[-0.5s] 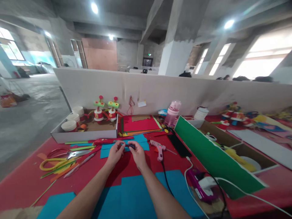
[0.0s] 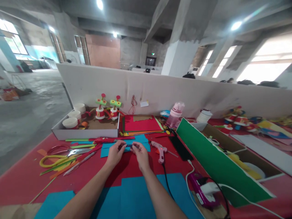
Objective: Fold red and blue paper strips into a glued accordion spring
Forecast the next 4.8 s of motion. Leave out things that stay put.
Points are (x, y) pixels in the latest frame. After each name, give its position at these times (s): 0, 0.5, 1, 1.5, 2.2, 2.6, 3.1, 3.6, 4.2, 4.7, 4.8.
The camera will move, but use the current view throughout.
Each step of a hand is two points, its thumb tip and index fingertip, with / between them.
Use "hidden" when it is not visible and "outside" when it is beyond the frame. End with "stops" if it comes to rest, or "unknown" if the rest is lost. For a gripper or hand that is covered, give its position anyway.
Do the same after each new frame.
small red and blue paper accordion spring: (129, 146) (128, 147) (128, 147) (129, 146) (129, 148) (128, 147) (128, 133) hidden hidden hidden hidden
left hand: (126, 145)/(126, 145) (127, 147)/(128, 146) (126, 143)/(127, 144) (127, 146)/(126, 143) (127, 145)/(127, 145) (118, 139)/(121, 139) (113, 137)/(117, 140) (116, 140)/(117, 142) (123, 148)/(125, 143) (120, 146)/(121, 147) (119, 145)/(120, 146)
right hand: (133, 145)/(133, 143) (131, 146)/(131, 144) (131, 147)/(131, 144) (133, 145)/(133, 142) (132, 146)/(131, 144) (132, 145)/(131, 145) (130, 129)/(130, 132) (134, 149)/(131, 155) (126, 148)/(124, 157) (128, 148)/(126, 156) (128, 148)/(127, 156)

